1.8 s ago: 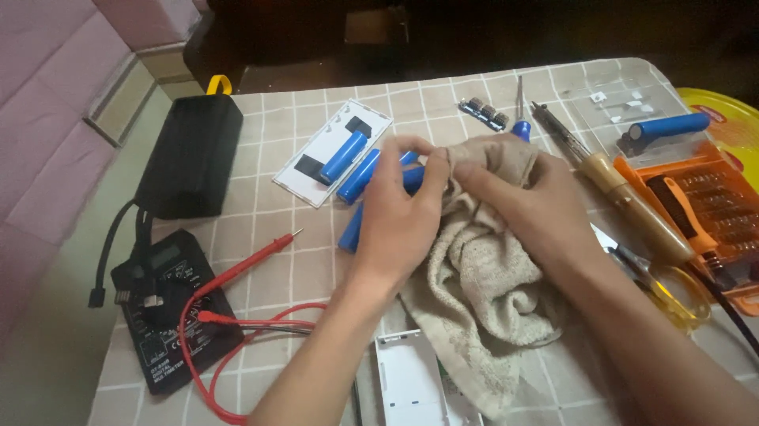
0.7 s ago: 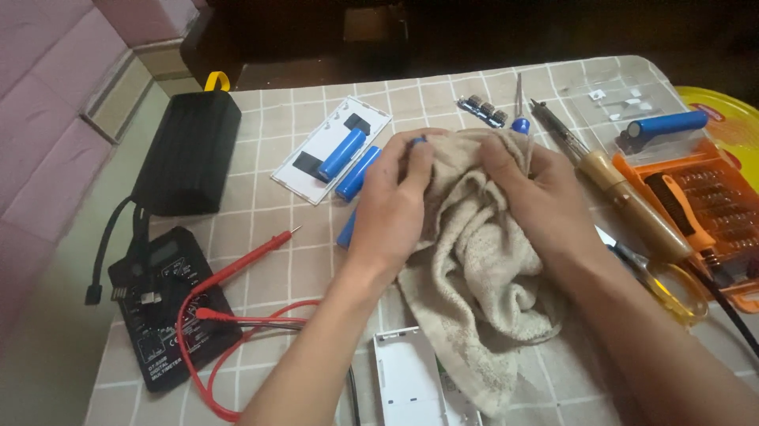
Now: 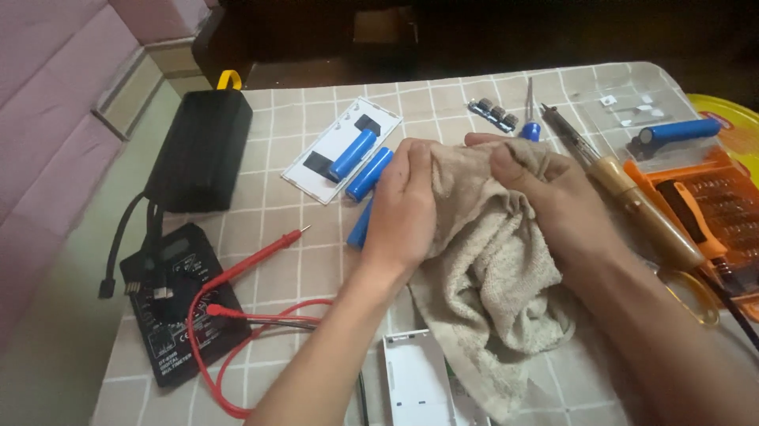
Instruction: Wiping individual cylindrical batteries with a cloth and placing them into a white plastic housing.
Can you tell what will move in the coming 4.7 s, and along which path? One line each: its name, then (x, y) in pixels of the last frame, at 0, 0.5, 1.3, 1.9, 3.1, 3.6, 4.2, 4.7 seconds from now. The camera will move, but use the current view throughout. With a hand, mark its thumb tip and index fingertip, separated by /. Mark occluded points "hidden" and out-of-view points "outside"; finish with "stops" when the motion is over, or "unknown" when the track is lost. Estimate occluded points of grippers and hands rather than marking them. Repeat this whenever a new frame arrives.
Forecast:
left hand: (416, 140)/(444, 165) (442, 139)/(466, 150) (447, 144)/(440, 197) (457, 141)/(451, 187) (445, 138)/(452, 176) (471, 172)/(471, 148) (465, 177)/(482, 145) (465, 155)/(472, 158)
right hand: (488, 151)/(464, 149) (516, 139)/(490, 169) (473, 165)/(474, 154) (502, 139)/(484, 149) (518, 156)/(489, 140) (471, 162)/(472, 155) (470, 167)/(484, 162) (509, 166)/(492, 155)

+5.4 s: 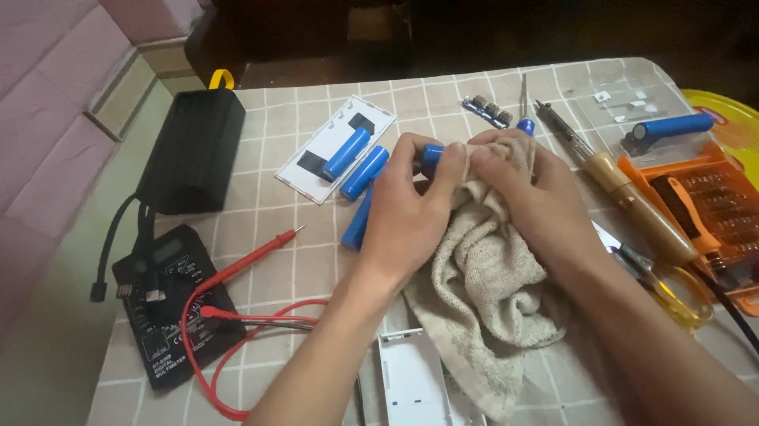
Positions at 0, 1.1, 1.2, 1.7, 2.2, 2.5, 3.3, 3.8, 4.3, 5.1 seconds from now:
blue cylindrical battery: (435, 155) (422, 152) (424, 156) (439, 154) (446, 166) (439, 153) (437, 154) (431, 158) (428, 145) (423, 141)
left hand: (458, 147)/(450, 161) (402, 125)/(418, 126) (405, 125)/(434, 152) (430, 129)/(417, 183) (452, 140)/(410, 198) (425, 130)/(444, 167) (445, 135)/(439, 177) (441, 147)/(418, 189) (452, 134)/(452, 162) (425, 123)/(446, 165)
right hand: (472, 152)/(467, 158) (464, 162)/(476, 177) (462, 169)/(468, 174) (480, 153)/(466, 144) (481, 146)/(476, 166) (456, 178)/(458, 149) (461, 164)/(460, 154) (469, 165)/(462, 162) (462, 158)/(461, 161) (473, 152)/(482, 181)

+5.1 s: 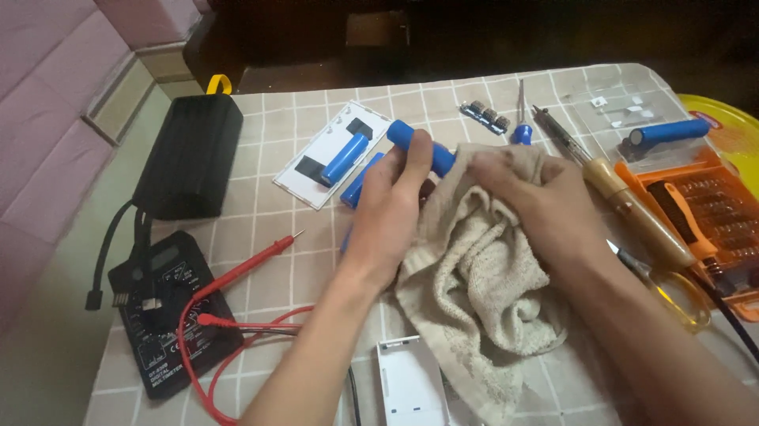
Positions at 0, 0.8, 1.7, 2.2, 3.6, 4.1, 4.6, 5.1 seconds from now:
blue cylindrical battery: (421, 149) (453, 177) (432, 169) (437, 162) hidden hidden hidden (410, 174)
left hand: (423, 131)/(444, 172) (454, 165)/(449, 168) (479, 161)/(439, 167) (455, 160)/(439, 155) (427, 158)/(457, 151) (464, 158)/(454, 204) (436, 145)/(429, 206) (450, 141)/(439, 197)
right hand: (472, 160)/(480, 189) (482, 170)/(460, 149) (470, 165)/(465, 167) (492, 158)/(472, 140) (449, 198)/(447, 161) (490, 170)/(481, 174) (496, 150)/(451, 157) (492, 141)/(457, 168)

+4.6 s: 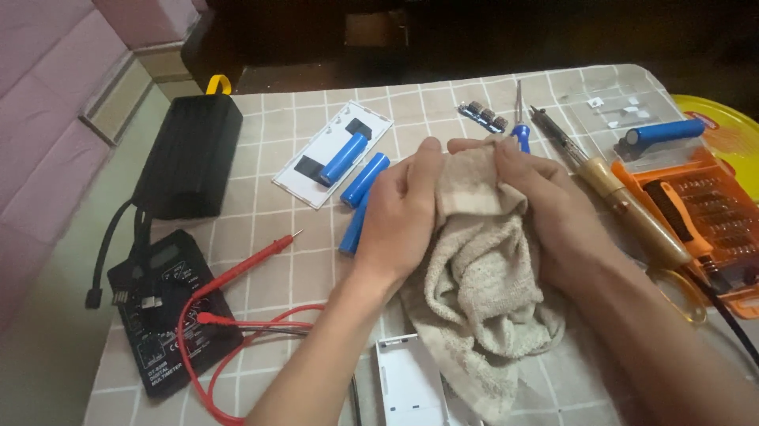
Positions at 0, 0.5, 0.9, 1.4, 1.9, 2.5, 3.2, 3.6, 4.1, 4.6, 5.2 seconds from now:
beige cloth towel: (482, 267) (483, 264) (480, 267) (483, 263) (484, 267) (484, 270) (487, 263) (489, 260) (488, 252) stops
left hand: (434, 142)/(427, 202) (447, 138)/(437, 194) (434, 136)/(426, 202) (445, 134)/(432, 199) (439, 143)/(442, 200) (453, 147)/(444, 203) (420, 137)/(431, 205) (424, 138)/(416, 210) (425, 131)/(402, 200) (412, 131)/(401, 204) (428, 136)/(405, 206)
right hand: (493, 147)/(449, 155) (489, 139)/(455, 166) (486, 158)/(460, 157) (484, 158)/(465, 148) (488, 150)/(469, 169) (482, 150)/(461, 176) (490, 164)/(452, 177) (502, 126)/(450, 168) (506, 127)/(470, 169) (498, 128)/(462, 173) (503, 136)/(478, 174)

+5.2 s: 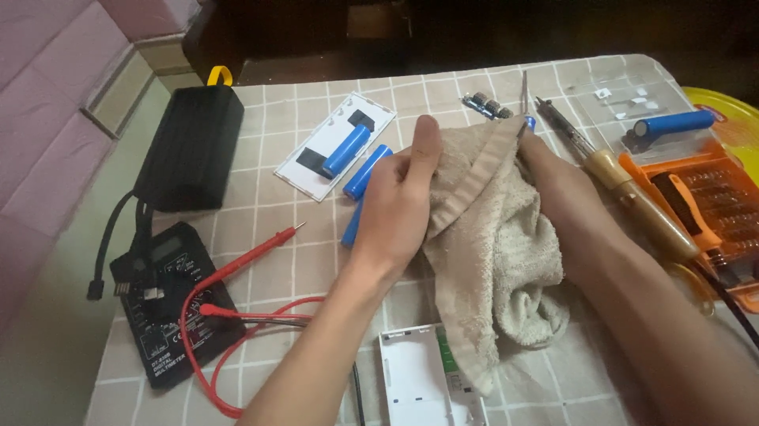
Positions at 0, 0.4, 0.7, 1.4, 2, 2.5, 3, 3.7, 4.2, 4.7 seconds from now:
beige cloth towel: (495, 239) (492, 240) (496, 240) (497, 248) (498, 245) (497, 249) (498, 250) (492, 261) stops
left hand: (434, 125)/(409, 198) (436, 125)/(418, 197) (442, 131)/(430, 190) (475, 144)/(466, 188) (448, 127)/(473, 179) (474, 139)/(472, 185) (481, 147)/(469, 182) (478, 148)/(441, 207) (471, 153)/(456, 180) (461, 141)/(448, 193)
right hand: (510, 126)/(483, 166) (514, 126)/(484, 157) (532, 109)/(477, 136) (508, 125)/(473, 161) (510, 123)/(476, 156) (498, 113)/(462, 157) (501, 132)/(462, 181) (470, 167)/(455, 160) (474, 180)/(471, 166) (462, 173)/(462, 176)

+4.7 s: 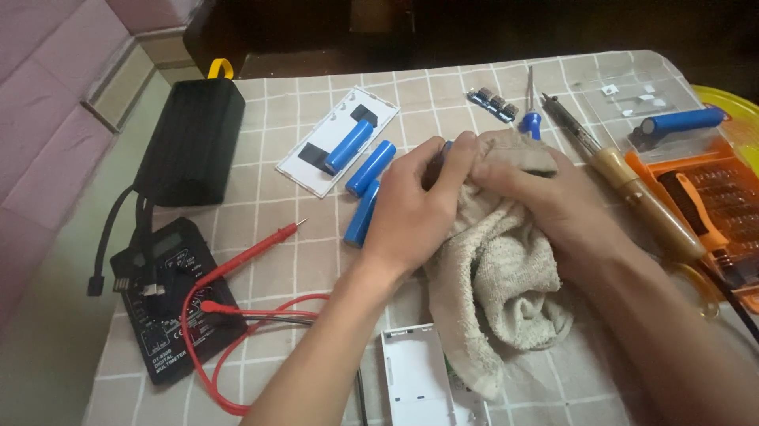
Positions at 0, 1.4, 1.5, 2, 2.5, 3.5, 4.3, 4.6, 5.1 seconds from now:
right hand: (470, 170)/(470, 173) (479, 179)/(459, 156) (479, 177)/(471, 168) (472, 172)/(484, 180) (472, 174)/(485, 180) (471, 174)/(489, 186) (467, 173)/(480, 184) stops

